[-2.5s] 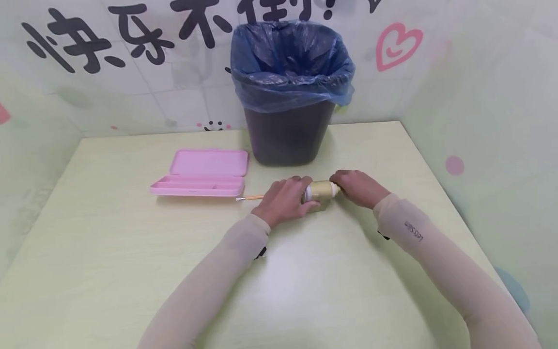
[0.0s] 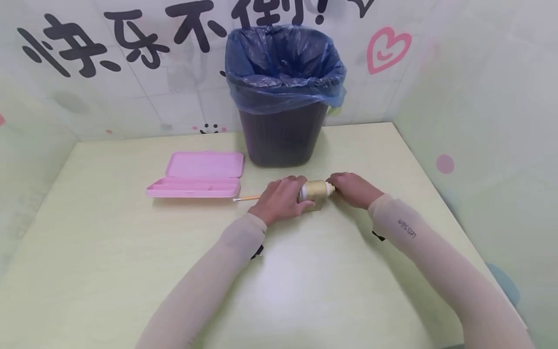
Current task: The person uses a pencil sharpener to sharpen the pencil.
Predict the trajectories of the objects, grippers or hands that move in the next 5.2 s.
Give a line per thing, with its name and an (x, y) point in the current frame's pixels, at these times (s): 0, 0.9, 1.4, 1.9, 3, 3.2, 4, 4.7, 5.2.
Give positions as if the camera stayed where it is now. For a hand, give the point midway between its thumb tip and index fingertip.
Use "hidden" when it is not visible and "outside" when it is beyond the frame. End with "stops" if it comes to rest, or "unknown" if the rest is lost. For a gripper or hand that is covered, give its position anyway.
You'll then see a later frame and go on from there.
right hand: (323, 191) (333, 200) (325, 175) (320, 183) (333, 193) (328, 179) (323, 195) (332, 198) (331, 186)

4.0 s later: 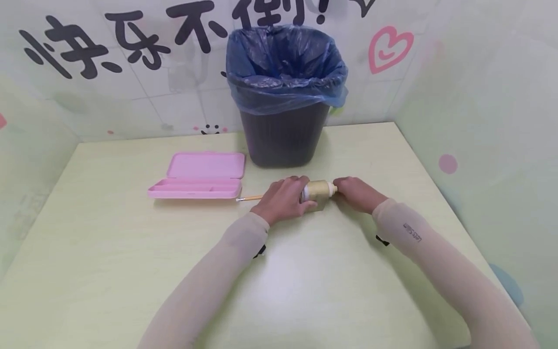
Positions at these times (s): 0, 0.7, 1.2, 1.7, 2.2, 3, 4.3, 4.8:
right hand: (324, 195) (334, 198) (332, 187) (323, 174) (324, 199) (333, 190) (333, 210) (329, 176)

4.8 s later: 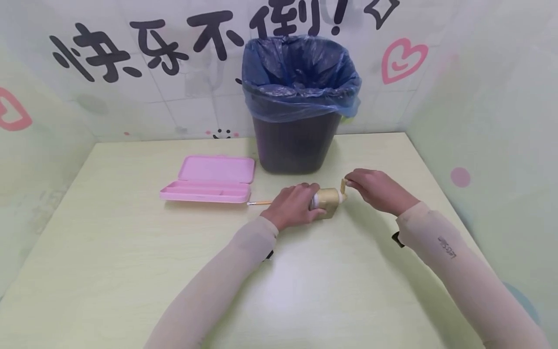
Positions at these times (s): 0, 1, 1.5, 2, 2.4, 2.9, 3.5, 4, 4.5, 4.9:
right hand: (340, 184) (334, 215) (344, 207) (337, 183) (334, 205) (345, 210) (333, 184) (341, 219) (339, 182) (333, 188)

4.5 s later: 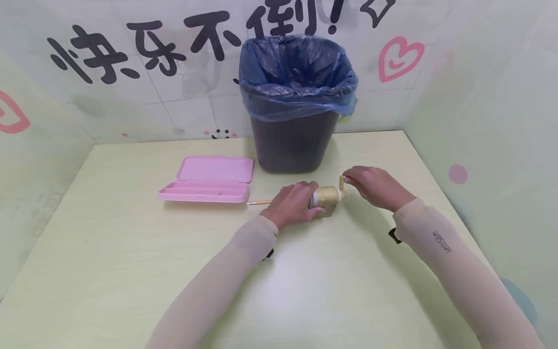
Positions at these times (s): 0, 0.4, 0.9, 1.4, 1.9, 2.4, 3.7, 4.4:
orange pencil with eraser: (265, 202) (265, 202) (266, 203) (275, 198) (278, 198) (275, 200) (266, 200) (274, 199)
right hand: (338, 181) (332, 187) (331, 204) stops

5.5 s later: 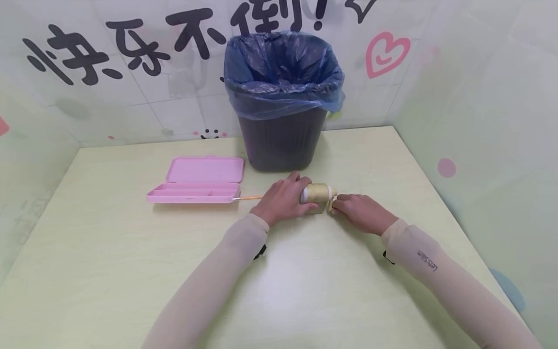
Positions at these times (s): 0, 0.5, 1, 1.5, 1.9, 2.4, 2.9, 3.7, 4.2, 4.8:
left hand: (307, 197) (291, 194) (298, 199) stops
right hand: (326, 214) (324, 213) (322, 212) (322, 212) (323, 214) (325, 216) (332, 208) (325, 179) (320, 186) (322, 209)

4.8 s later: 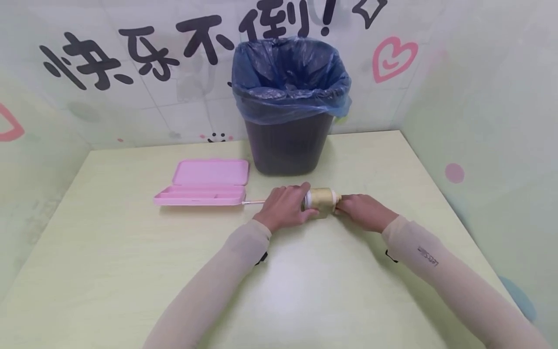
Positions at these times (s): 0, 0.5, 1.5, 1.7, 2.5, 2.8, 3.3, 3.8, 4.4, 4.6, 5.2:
right hand: (327, 213) (336, 215) (328, 190) (330, 199) (339, 212) (338, 193) (328, 182) (330, 207) (341, 211) (341, 201) (328, 180)

